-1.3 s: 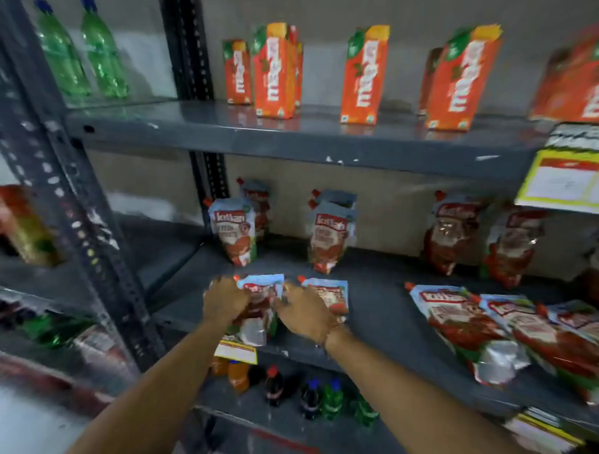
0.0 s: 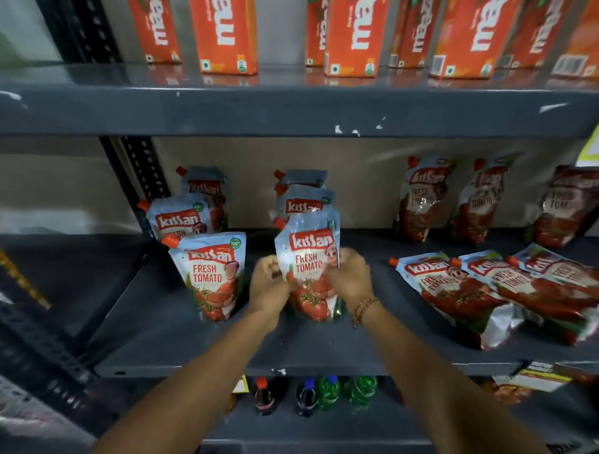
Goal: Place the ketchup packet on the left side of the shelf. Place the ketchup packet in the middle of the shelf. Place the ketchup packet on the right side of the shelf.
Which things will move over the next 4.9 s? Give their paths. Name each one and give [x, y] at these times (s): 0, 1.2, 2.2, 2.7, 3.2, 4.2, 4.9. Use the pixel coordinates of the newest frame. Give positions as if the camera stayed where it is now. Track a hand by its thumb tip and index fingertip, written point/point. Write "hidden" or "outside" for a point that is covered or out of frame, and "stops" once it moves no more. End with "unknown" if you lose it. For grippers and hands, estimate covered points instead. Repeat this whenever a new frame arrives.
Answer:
small Kissan ketchup pouch: [310, 271] [298, 266] stops
large Kissan ketchup pouch: [456, 297] [453, 270] [441, 247] stops
large Kissan ketchup pouch: [524, 292] [524, 292] [517, 290] [512, 243] [525, 243] [525, 243] [509, 243]
large Kissan ketchup pouch: [566, 275] [566, 275] [566, 275] [566, 275] [555, 279] outside outside
left hand: [300, 285]/[288, 263] [431, 272]/[434, 262] [507, 289]/[502, 281] [482, 261]/[464, 261] [595, 278]/[582, 267] outside/[591, 219] [526, 218]/[501, 234]
right hand: [328, 264]/[327, 262] [482, 262]/[478, 269] [551, 269]/[549, 269] [551, 256]/[541, 260] outside outside [564, 210]/[524, 224]

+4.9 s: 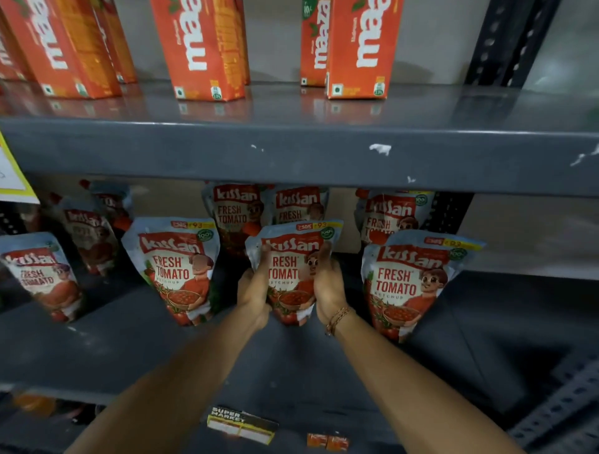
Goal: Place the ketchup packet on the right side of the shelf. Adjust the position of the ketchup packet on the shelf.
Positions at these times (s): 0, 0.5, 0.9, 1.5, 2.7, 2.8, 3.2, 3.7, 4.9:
small Kissan ketchup pouch: [43, 276] [43, 276] [43, 276] [43, 276] [43, 276] [43, 276] [66, 269] [43, 267] [63, 269]
large Kissan ketchup pouch: [176, 270] [176, 270] [176, 270] [208, 268] [221, 271] stops
large Kissan ketchup pouch: [293, 271] [304, 271] [310, 271] [322, 279] [322, 279] [322, 279] [322, 279] [322, 279] hidden
left hand: [271, 245]/[277, 260] [282, 247]/[292, 260] [184, 282]/[197, 293] [177, 243]/[196, 258] [69, 287]/[70, 298] [35, 291]/[18, 304] [24, 256]/[48, 262] outside/[12, 300] outside
right hand: [321, 239]/[306, 251] [335, 236]/[307, 249] [267, 287]/[276, 298] [227, 259]/[238, 260] [151, 284]/[146, 307] [111, 283]/[110, 300] [59, 285]/[75, 272] [7, 289]/outside outside

